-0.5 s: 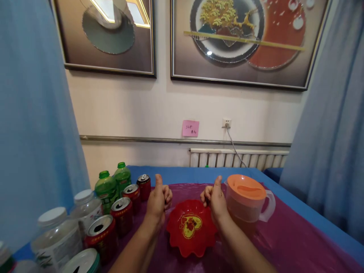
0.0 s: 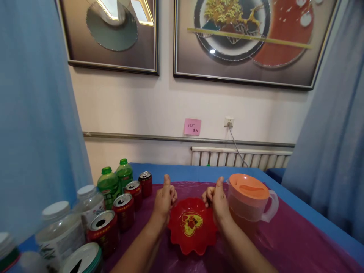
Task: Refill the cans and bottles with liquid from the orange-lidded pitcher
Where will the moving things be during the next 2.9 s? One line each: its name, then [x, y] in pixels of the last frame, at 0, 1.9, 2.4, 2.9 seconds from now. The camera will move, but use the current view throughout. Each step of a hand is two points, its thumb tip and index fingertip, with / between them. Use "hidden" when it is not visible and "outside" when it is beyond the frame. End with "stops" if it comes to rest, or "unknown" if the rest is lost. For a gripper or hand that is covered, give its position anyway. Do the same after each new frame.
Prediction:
teal green can: [84, 262] [86, 272] hidden hidden
left hand: [168, 175]/[171, 200] [106, 258]/[69, 251] unknown

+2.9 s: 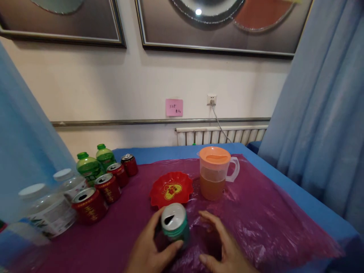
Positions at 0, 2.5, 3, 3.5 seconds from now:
orange-lidded pitcher: [213, 174] [111, 219] [122, 205] [130, 195]
right hand: [203, 254]/[204, 216] [168, 197]/[175, 176] [171, 200]/[173, 176] [170, 198]/[176, 172]

